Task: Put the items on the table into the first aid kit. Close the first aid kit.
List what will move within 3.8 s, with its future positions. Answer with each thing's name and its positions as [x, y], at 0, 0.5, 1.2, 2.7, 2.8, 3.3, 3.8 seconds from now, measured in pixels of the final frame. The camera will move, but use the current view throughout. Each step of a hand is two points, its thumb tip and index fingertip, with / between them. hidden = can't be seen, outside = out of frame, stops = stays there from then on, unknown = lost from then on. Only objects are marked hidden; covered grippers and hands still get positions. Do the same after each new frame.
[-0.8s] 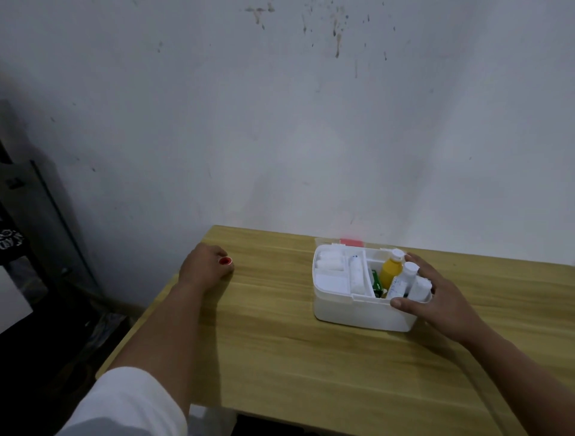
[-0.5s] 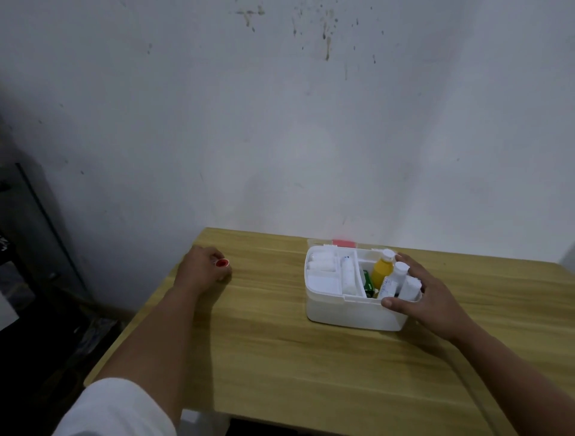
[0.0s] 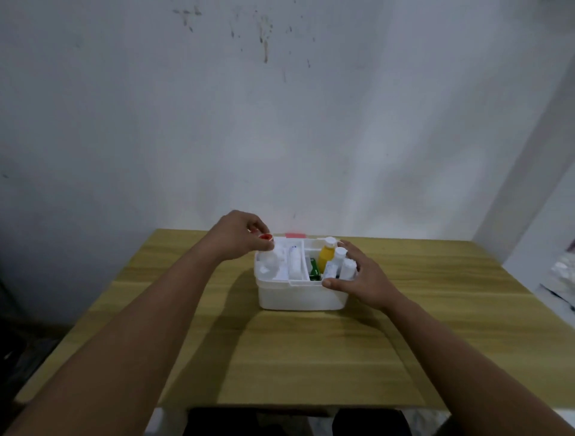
small red and white tape roll: [266, 238] [283, 266] [280, 275] hidden hidden [271, 253] [271, 253]
white first aid kit with clear lid and red latch: [304, 276] [304, 276] [304, 276] [307, 276] [307, 276] [307, 260] [308, 236]
left hand: [275, 246]/[269, 237] [286, 270]/[280, 250] [291, 273]/[278, 256] [291, 260]/[289, 243] [292, 261]/[289, 241] [293, 245]/[263, 227] [297, 228]/[273, 208]
right hand: [323, 284]/[334, 241] [324, 283]/[335, 240] [345, 250]/[351, 230] [321, 274]/[337, 246] [317, 282]/[338, 247] [312, 270]/[349, 228] [315, 245]/[338, 213]

